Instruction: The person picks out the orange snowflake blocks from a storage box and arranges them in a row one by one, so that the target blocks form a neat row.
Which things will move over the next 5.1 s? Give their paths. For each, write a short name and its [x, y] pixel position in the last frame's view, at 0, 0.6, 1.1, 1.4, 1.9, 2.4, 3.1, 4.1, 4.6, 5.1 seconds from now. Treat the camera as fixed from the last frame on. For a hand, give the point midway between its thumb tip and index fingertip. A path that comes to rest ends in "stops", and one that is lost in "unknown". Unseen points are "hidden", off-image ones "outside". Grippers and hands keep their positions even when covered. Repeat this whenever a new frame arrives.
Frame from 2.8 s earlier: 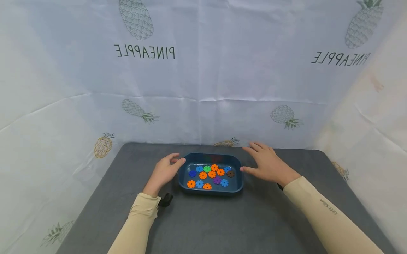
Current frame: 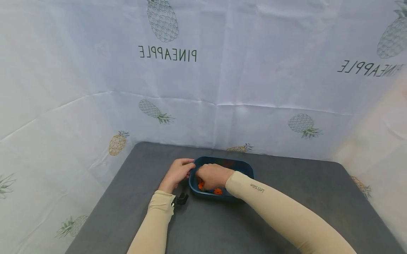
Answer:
orange snowflake block: [202, 186] [219, 174] [244, 171] [258, 175] [262, 180] [262, 182] stops
right hand: [200, 189] [217, 178] [243, 174] [257, 177] [261, 182] [261, 184] [261, 185] [241, 168] [228, 174] [225, 178]

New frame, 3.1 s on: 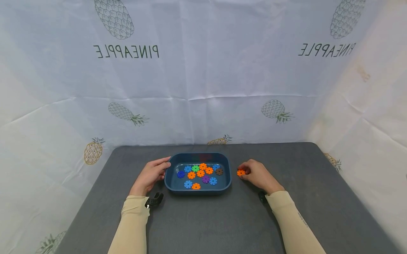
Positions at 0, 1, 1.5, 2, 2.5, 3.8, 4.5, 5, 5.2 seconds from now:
right hand: [240, 175] [219, 161] [207, 169] [204, 173] [204, 174] [204, 174] [204, 171] [206, 168] [209, 167]

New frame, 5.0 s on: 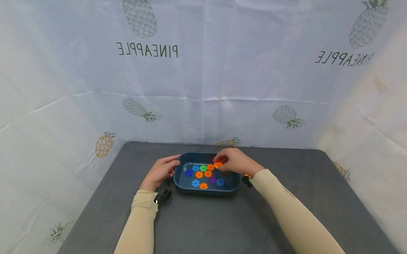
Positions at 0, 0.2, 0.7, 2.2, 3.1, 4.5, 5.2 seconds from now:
orange snowflake block: [218, 165] [221, 164] [238, 166] [256, 175] stops
right hand: [216, 168] [219, 167] [236, 168] [255, 178] [235, 161] [201, 186] [201, 185]

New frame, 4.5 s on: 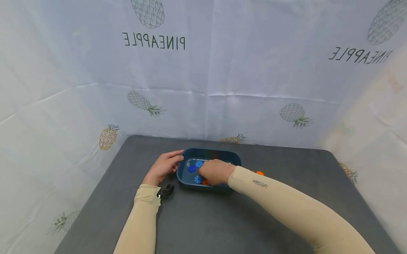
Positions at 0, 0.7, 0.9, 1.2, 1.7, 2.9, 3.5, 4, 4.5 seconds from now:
orange snowflake block: [205, 182] [204, 181] [205, 180] [206, 175] [212, 169] [258, 168] [270, 173] [268, 174] hidden
right hand: [205, 183] [205, 182] [204, 182] [204, 179] [209, 172] [258, 170] [270, 175] [269, 176] [260, 167]

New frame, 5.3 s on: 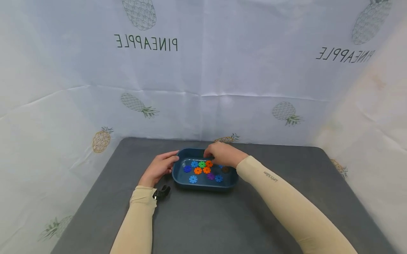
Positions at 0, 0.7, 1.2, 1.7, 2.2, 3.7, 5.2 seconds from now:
orange snowflake block: [209, 164] [209, 164] hidden hidden hidden [221, 161] [272, 171]
right hand: [207, 162] [208, 166] [207, 166] [205, 166] [206, 166] [220, 163] [271, 174]

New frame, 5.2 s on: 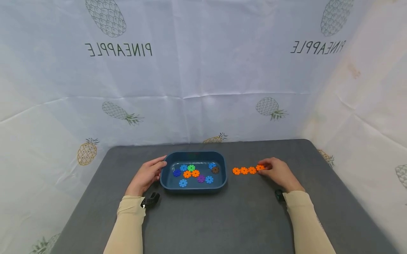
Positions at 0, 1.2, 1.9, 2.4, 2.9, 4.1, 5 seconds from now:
orange snowflake block: [196, 174] [196, 174] [196, 174] [196, 174] [194, 174] [194, 166] [210, 162]
right hand: [260, 171] [260, 168] [225, 156] [196, 161] [191, 173] [191, 170] [208, 165]

